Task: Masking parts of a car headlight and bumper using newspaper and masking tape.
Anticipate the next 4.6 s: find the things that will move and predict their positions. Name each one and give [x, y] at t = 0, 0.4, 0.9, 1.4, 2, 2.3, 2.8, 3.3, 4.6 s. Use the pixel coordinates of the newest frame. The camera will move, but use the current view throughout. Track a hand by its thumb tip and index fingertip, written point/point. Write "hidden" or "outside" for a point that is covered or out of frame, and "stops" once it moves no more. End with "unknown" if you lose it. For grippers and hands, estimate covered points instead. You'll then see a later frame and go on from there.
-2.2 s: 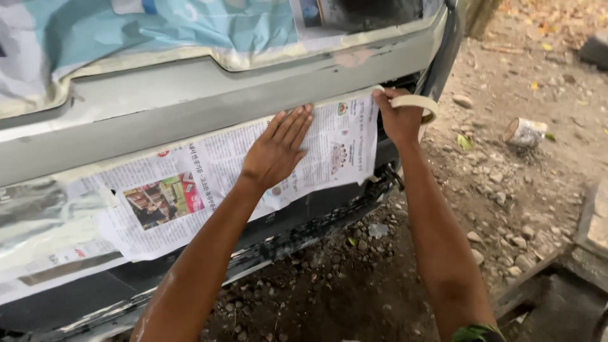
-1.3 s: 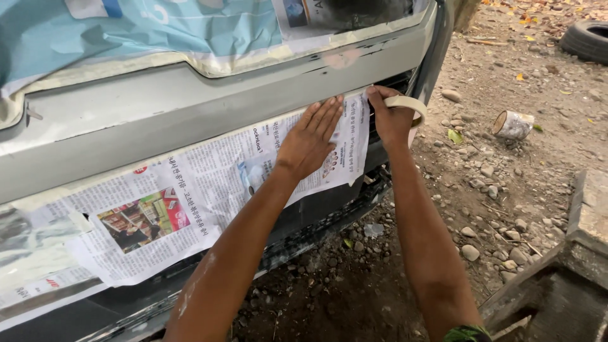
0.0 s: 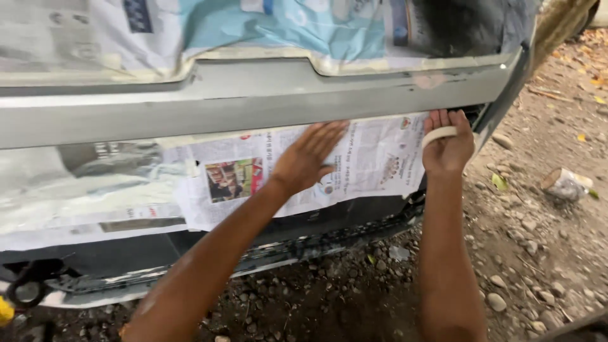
roll of masking tape: [441, 137] [389, 145] [307, 155] [277, 151] [482, 129] [424, 203] [272, 210] [333, 176] [191, 143]
left hand: [338, 170]/[344, 131] [313, 179]/[316, 143] [241, 180]/[243, 141] [173, 186]/[170, 147] [172, 199]/[172, 156] [202, 264]/[197, 241] unknown
right hand: [464, 113]/[450, 108] [404, 119]/[396, 116] [314, 129]/[308, 122] [279, 120]/[269, 124] [485, 97]/[472, 104] [422, 171]/[412, 184] outside/[283, 242] [373, 156]/[366, 170] [133, 123]/[138, 114]

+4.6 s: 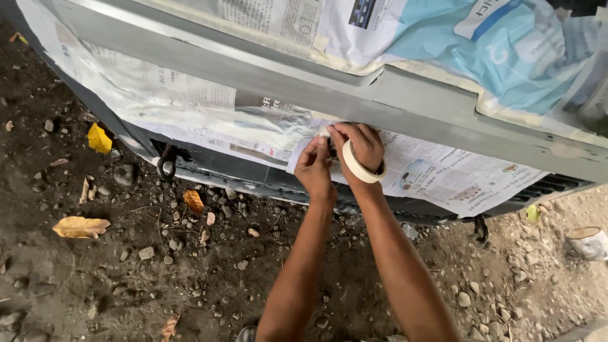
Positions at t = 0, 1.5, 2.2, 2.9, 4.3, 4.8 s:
roll of masking tape: [362, 163] [430, 297] outside [397, 319] [374, 248] [383, 262]
left hand: [321, 140]/[321, 136] outside/[429, 291] outside [387, 338]/[386, 316] [278, 160]/[274, 165] [270, 166]/[260, 172]
right hand: [330, 129]/[338, 127] [407, 326]/[408, 277] outside [408, 320]/[402, 302] [378, 239]/[375, 235] [386, 241]/[378, 235]

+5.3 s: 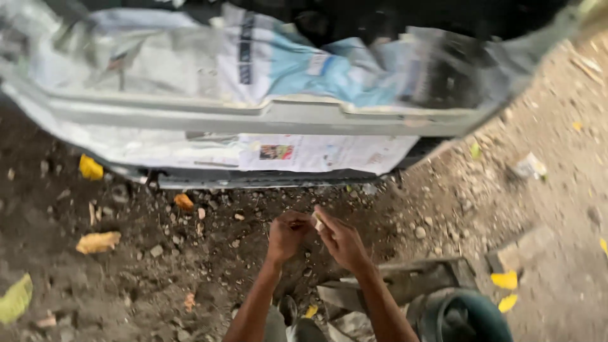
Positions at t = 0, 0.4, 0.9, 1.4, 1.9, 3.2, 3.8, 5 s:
roll of masking tape: [317, 222] [324, 207] [374, 209] [391, 218] [389, 198] hidden [288, 282] [294, 122]
left hand: [309, 225]/[310, 218] [317, 207]/[317, 203] [352, 186]/[356, 186] [373, 192]/[382, 184] [370, 200]/[383, 189] [330, 243]/[328, 244] [286, 270]/[287, 268] [185, 110]/[183, 91]
right hand: [322, 225]/[320, 204] [331, 213]/[331, 203] [382, 203]/[386, 201] [397, 211]/[402, 215] [397, 190]/[399, 193] [337, 251]/[338, 238] [293, 277]/[290, 288] [257, 120]/[258, 116]

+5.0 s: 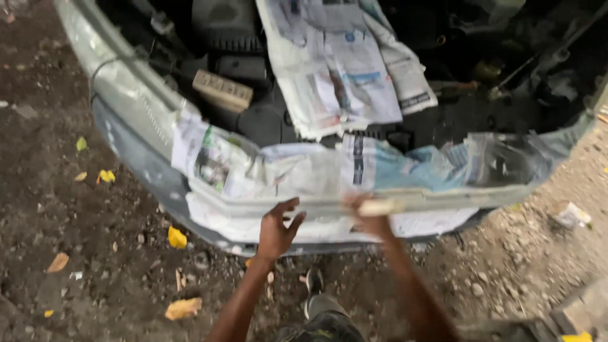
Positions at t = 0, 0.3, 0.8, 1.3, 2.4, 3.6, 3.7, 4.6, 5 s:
roll of masking tape: [380, 207] [404, 104] [401, 73] [447, 139] [343, 132] [342, 131] [331, 132] [342, 124] [328, 133]
white newspaper sheet with a dark photo: [347, 62] [350, 69] [338, 63] [358, 141] [323, 182] [309, 188] [308, 196] [309, 189] [294, 200]
torn newspaper scrap: hidden hidden hidden hidden hidden hidden hidden [335, 188] [348, 199]
left hand: [303, 216]/[298, 199] [330, 143]/[320, 126] [349, 158]/[349, 156] [332, 206]/[314, 165] [312, 172]/[304, 172] [302, 171]/[296, 164] [308, 184]/[300, 170] [308, 174]/[303, 164] [303, 178]/[297, 167]
right hand: [346, 208]/[346, 203] [374, 98]/[384, 87] [372, 87]/[370, 83] [417, 173]/[415, 171] [318, 161]/[317, 158] [318, 161]/[326, 156] [324, 183]/[312, 161] [318, 161]/[310, 159] [318, 175]/[313, 165]

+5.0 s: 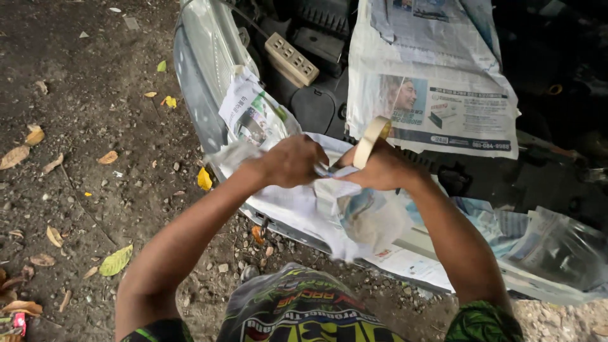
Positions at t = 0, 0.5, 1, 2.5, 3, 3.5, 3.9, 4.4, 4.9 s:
roll of masking tape: [371, 142] [378, 146] [353, 155] [439, 109] [341, 127] [239, 147] [234, 87] [236, 40] [228, 22]
white newspaper sheet with a dark photo: [299, 195] [296, 187] [271, 195] [301, 154] [230, 174] [187, 157] [168, 115] [189, 11] [192, 24]
torn newspaper scrap: [366, 217] [356, 219] [345, 232] [369, 165] outside stops
left hand: [325, 176]/[325, 162] [321, 176]/[318, 157] [310, 201]/[306, 176] [308, 155]/[309, 144] [157, 144]/[165, 150] [139, 129]/[143, 125] [124, 97]/[126, 95] [170, 27]/[162, 4] [201, 36]/outside
right hand: [342, 180]/[342, 167] [343, 172]/[332, 163] [328, 196]/[318, 186] [410, 121]/[401, 114] [428, 30]/[428, 21] [209, 159]/[203, 144] [210, 114]/[206, 101] [214, 41]/[219, 27] [220, 28]/[226, 23]

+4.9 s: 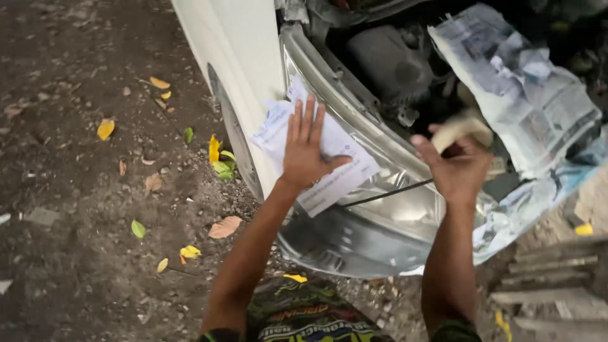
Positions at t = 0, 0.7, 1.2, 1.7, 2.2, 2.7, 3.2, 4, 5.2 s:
roll of masking tape: [461, 134] [361, 122] [354, 138] [353, 127] [349, 130] [363, 137] [374, 153] [391, 177] [601, 319]
white newspaper sheet with a dark photo: [316, 152] [306, 156] [307, 162] [313, 162] [311, 154] [317, 159] [323, 160] [308, 142] [366, 279]
left hand: [352, 158]/[321, 104] [342, 129]/[316, 82] [341, 131]/[345, 126] [304, 84]/[306, 82] [293, 78]/[274, 56] [340, 135]/[301, 79] [346, 137]/[307, 80] [382, 170]/[391, 167] [371, 269]/[398, 228]
right hand: [413, 140]/[424, 131] [365, 145]/[368, 128] [351, 147]/[361, 128] [365, 146]/[365, 130] [356, 149]/[361, 131] [372, 154]/[375, 142] [404, 189]/[397, 174] [397, 185]/[400, 178] outside

